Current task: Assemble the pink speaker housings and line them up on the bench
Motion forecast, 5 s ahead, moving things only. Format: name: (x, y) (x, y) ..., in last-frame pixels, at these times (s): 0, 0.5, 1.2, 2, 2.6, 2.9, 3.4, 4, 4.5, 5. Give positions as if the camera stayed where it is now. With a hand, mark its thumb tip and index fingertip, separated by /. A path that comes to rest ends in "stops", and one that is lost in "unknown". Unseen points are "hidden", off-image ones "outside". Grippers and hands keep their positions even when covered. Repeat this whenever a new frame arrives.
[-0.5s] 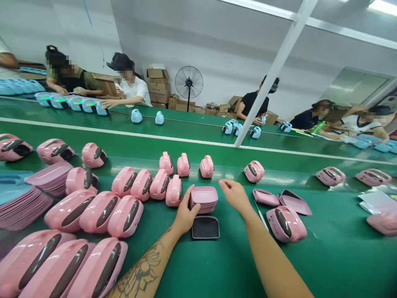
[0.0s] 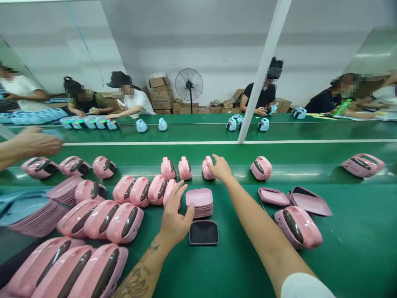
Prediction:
pink speaker housing: (208, 168) (188, 167) (135, 250) outside (134, 296) (148, 290) (161, 267) (162, 265) (168, 279) outside
pink speaker housing: (185, 169) (193, 181) (210, 207) (129, 279) (132, 276) stops
pink speaker housing: (168, 169) (170, 168) (146, 221) (151, 218) stops
pink cover with black lining: (203, 233) (203, 233) (203, 233) (203, 233) (203, 233) (203, 233) (207, 234) (207, 229) (208, 234) (184, 284)
left hand: (190, 200)/(187, 183) (176, 157)/(172, 156) (138, 206)/(148, 198) outside/(124, 272) (167, 295)/(141, 280) (169, 292)/(161, 280) (175, 274)/(159, 251) (163, 262)/(161, 244) (170, 275)/(178, 249) (166, 259)/(189, 263)
right hand: (208, 162)/(211, 158) (184, 163)/(187, 160) (190, 194)/(209, 202) (139, 295)/(133, 269) (212, 185)/(213, 182) (207, 187)/(209, 188) (216, 223)/(215, 224) (219, 224)/(218, 222) (222, 232)/(224, 232) outside

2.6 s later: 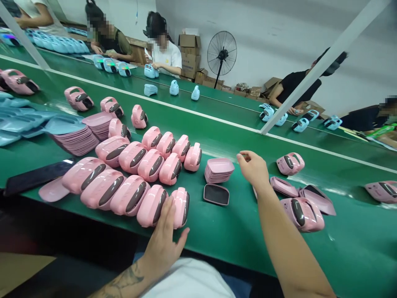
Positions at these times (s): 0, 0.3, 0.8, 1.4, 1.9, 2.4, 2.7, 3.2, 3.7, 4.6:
pink speaker housing: (179, 207) (184, 208) (188, 201) (189, 199) (202, 207) (200, 223) (207, 220) (208, 222) (209, 222) (211, 230)
pink cover with black lining: (216, 195) (216, 195) (218, 195) (223, 189) (227, 192) (208, 216) (212, 222) (214, 225) (215, 227) (216, 239)
left hand: (184, 223)/(174, 204) (185, 222)/(188, 209) (193, 212)/(180, 193) (187, 200)/(182, 188) (198, 207)/(198, 195) (191, 198)/(204, 208) (208, 215)/(214, 207) (212, 223)/(216, 209) (216, 227)/(220, 211) (221, 245)/(217, 209)
right hand: (238, 154)/(237, 154) (230, 157)/(230, 159) (228, 189)/(226, 190) (235, 188)/(233, 187) (242, 193)/(240, 195) (221, 238)/(220, 226) (212, 252)/(214, 219) (211, 249)/(216, 217) (212, 252)/(216, 217) (212, 265)/(216, 229)

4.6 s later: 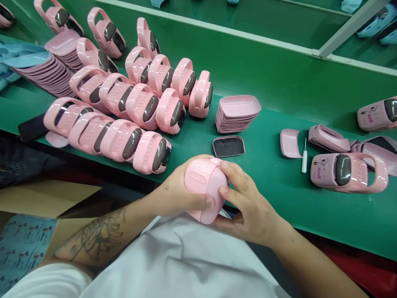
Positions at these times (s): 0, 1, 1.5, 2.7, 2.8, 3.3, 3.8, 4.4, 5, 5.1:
pink speaker housing: (205, 190) (210, 171) (207, 171) (226, 166) (224, 170) (228, 177) (221, 162) (237, 157) (228, 158) (225, 162)
pink cover with black lining: (215, 195) (219, 177) (217, 177) (216, 180) (212, 185) (213, 193) (214, 180) (218, 178) (223, 177) (221, 179)
left hand: (218, 205)/(220, 163) (223, 165)/(220, 152) (222, 163)/(217, 152) (221, 193)/(209, 139) (223, 188)/(213, 145) (224, 194)/(217, 149) (196, 150)/(212, 144) (183, 125)/(228, 128) unknown
right hand: (208, 217)/(213, 188) (209, 210)/(222, 149) (206, 205)/(218, 149) (241, 176)/(239, 147) (236, 185)/(232, 153) (230, 199)/(235, 161) (221, 187)/(233, 150) (336, 180)/(247, 130) (279, 165)/(242, 137) (259, 185)/(249, 149)

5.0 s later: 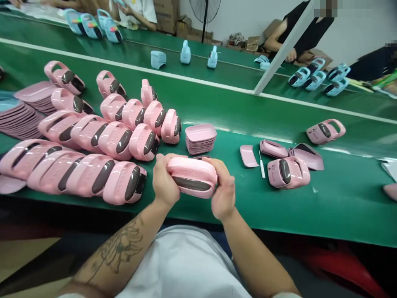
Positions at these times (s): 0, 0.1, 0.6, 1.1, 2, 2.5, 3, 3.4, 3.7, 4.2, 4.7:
pink speaker housing: (192, 176) (192, 180) (200, 199) (199, 205) (215, 201) (223, 197) (226, 195) (230, 205) (230, 203) (228, 203) (225, 205)
pink cover with black lining: (190, 193) (190, 196) hidden hidden hidden hidden (223, 208) hidden hidden hidden hidden
right hand: (225, 176)/(202, 158) (218, 194)/(211, 167) (203, 216)/(206, 183) (203, 218)/(198, 193) (219, 214)/(207, 188) (221, 214)/(217, 192) (236, 208)/(234, 183) (227, 224)/(237, 190) (226, 222)/(237, 191) (225, 224)/(240, 190) (224, 228)/(232, 192)

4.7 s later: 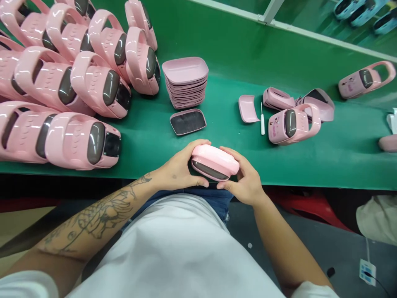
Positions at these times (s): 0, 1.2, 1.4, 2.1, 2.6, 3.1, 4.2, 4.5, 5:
pink speaker housing: (214, 163) hidden hidden (231, 29) outside stops
pink cover with black lining: hidden (156, 169) hidden hidden hidden hidden hidden hidden (222, 12)
pink cover with black lining: (188, 123) (188, 123) (188, 123) (188, 123) (183, 125) (188, 129) (177, 129) stops
plain pink cover: (185, 70) (185, 70) (185, 70) (185, 70) (185, 70) (185, 70) (182, 67) (155, 71) outside
left hand: (210, 186)/(209, 143) (193, 177)/(176, 133) (191, 188)/(174, 133) (181, 135)/(173, 106) (175, 136)/(173, 112) (179, 142)/(176, 115) (176, 137)/(176, 120) (135, 149)/(83, 103) unknown
right hand: (213, 186)/(223, 150) (198, 171)/(207, 132) (191, 186)/(208, 131) (235, 32)/(244, 35) (214, 79)/(212, 86) (199, 117)/(201, 123) (196, 49)/(198, 56) (162, 38)/(172, 45) outside/(43, 60)

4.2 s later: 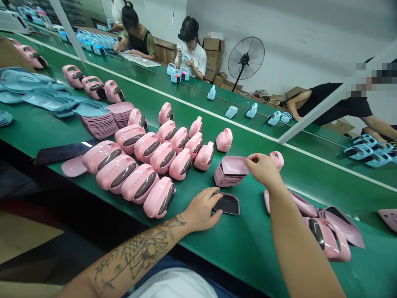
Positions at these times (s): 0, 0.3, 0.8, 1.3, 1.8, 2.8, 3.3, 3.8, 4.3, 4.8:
pink speaker housing: (225, 140) (225, 140) (225, 140) (225, 140) (229, 144) (204, 211) (208, 200) (217, 215) (212, 222) (215, 230)
pink cover with black lining: (226, 204) (226, 204) (226, 204) (226, 204) (226, 204) (227, 203) (228, 202) (237, 202) (215, 218) (217, 232)
plain pink cover: (235, 166) (229, 174) (50, 147) (79, 159) (75, 164) stops
left hand: (219, 209)/(223, 196) (215, 221)/(215, 197) (70, 155)/(48, 140) (79, 161)/(72, 153) (165, 201)/(175, 194) (198, 211)/(204, 197) (199, 198)/(206, 192) (207, 207)/(213, 211) (212, 221)/(219, 219) (218, 228)/(224, 223)
right hand: (247, 161)/(246, 163) (241, 166)/(242, 167) (208, 174)/(205, 174) (238, 143)/(239, 144) (226, 135)/(229, 135) (240, 195)/(239, 196) (241, 197)/(240, 200) (255, 209)/(256, 212) (221, 246)/(223, 238) (211, 264)/(222, 218)

